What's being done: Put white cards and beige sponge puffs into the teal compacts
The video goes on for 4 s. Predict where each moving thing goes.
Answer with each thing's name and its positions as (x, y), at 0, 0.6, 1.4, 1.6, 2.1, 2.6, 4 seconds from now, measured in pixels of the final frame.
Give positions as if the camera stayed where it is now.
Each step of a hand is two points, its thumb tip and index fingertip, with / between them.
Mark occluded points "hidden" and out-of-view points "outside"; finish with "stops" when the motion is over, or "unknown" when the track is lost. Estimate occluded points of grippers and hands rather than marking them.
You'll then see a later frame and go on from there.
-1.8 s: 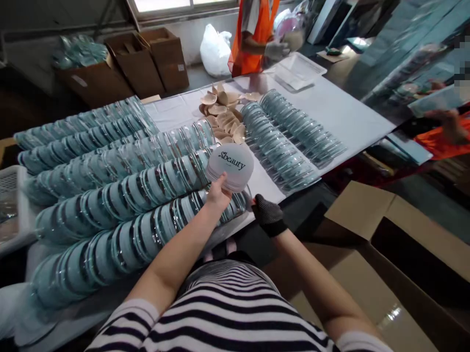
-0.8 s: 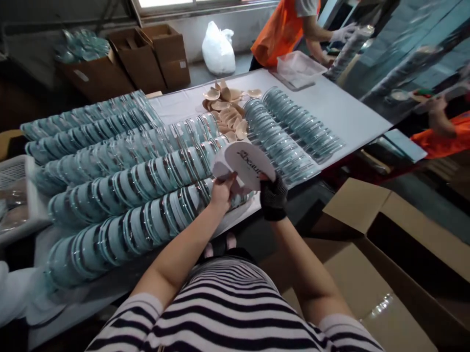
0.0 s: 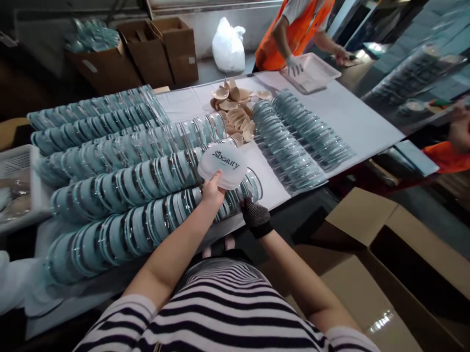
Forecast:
stack of white printed cards: (222, 165) (225, 169) (204, 168) (205, 166) (206, 169) (203, 166) (185, 173)
left hand: (221, 169)/(215, 162) (227, 175)/(221, 167) (202, 172)/(197, 165) (204, 171)/(198, 164) (205, 172)/(199, 167) (205, 173)/(200, 168) (183, 176)/(177, 170)
right hand: (244, 204)/(245, 202) (253, 178)/(259, 161) (234, 212)/(238, 210) (231, 208)/(234, 207) (220, 213)/(223, 217) (230, 167)/(233, 157) (214, 214)/(217, 214)

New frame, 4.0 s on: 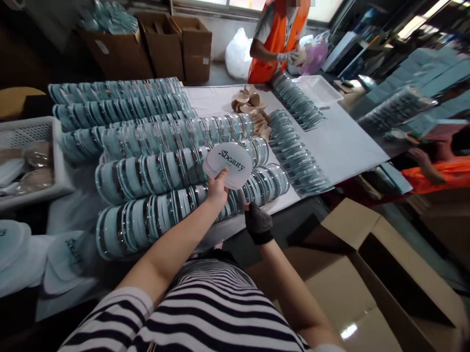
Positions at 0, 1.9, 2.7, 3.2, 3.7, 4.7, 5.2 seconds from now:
stack of white printed cards: (228, 164) (218, 175) (238, 180) (207, 164) (208, 166) (215, 174) (190, 172)
white printed card: hidden hidden (227, 185) (228, 203) hidden hidden hidden
white printed card: hidden hidden hidden hidden hidden (203, 176) (215, 211)
left hand: (227, 167)/(219, 161) (230, 180)/(225, 177) (232, 186)/(229, 185) (203, 169)/(198, 164) (205, 170)/(199, 164) (213, 185)/(211, 183) (185, 175)/(181, 172)
right hand: (248, 205)/(247, 207) (244, 186)/(245, 172) (248, 196)/(248, 184) (234, 216)/(236, 212) (229, 204)/(230, 206) (220, 188)/(218, 176) (217, 225)/(222, 221)

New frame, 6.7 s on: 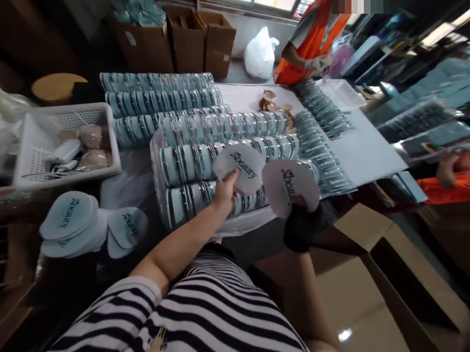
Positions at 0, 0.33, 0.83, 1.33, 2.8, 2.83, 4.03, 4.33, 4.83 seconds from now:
stack of white printed cards: (240, 168) (224, 166) (225, 168) (226, 168) (203, 165) (202, 165) (215, 174) (211, 173) (210, 174)
white printed card: (289, 188) (242, 214) hidden hidden hidden hidden hidden hidden hidden
left hand: (237, 169)/(233, 168) (221, 168)/(216, 163) (221, 169)/(217, 163) (224, 168)/(217, 164) (200, 165)/(196, 163) (200, 165)/(196, 162) (214, 179)/(213, 176) stops
right hand: (292, 198)/(290, 201) (251, 218)/(251, 217) (240, 209)/(241, 208) (238, 204)/(236, 213) (226, 212)/(227, 213) (225, 211)/(226, 212) (232, 185)/(246, 167) (220, 193)/(231, 174) (225, 189)/(238, 171)

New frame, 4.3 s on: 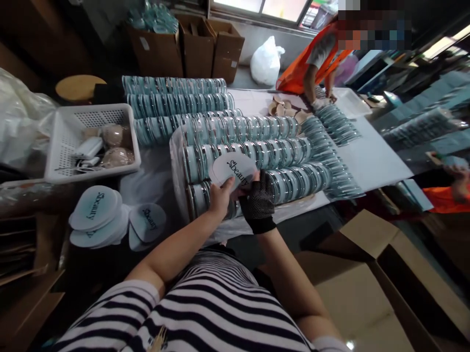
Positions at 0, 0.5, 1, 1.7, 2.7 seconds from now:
stack of white printed cards: (232, 172) (231, 174) (218, 165) (214, 168) (206, 165)
white printed card: hidden (242, 177) (258, 216) hidden hidden
left hand: (234, 177)/(230, 175) (234, 179)/(231, 178) (215, 165)/(210, 162) (210, 167)/(208, 164) (206, 166)/(201, 163)
right hand: (241, 192)/(252, 173) (246, 188)/(259, 171) (271, 219)/(271, 217) (223, 207)/(224, 206) (252, 183)/(253, 181)

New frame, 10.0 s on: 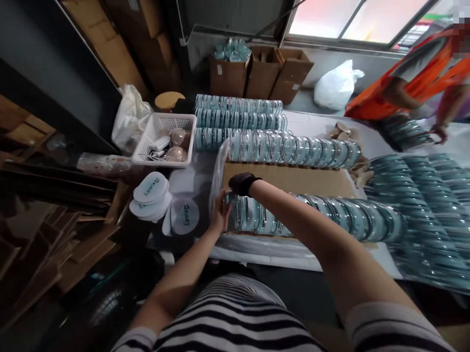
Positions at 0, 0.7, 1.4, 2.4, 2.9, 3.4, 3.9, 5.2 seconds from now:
row of teal compacts: (312, 216) (305, 218) (311, 221) (307, 219) stops
right hand: (234, 191)/(233, 190) (232, 207)/(233, 206) (247, 193)/(248, 190) (263, 196)/(262, 193) (263, 239)/(261, 237) (277, 197)/(276, 193) (279, 243)/(277, 241) (316, 205)/(313, 202)

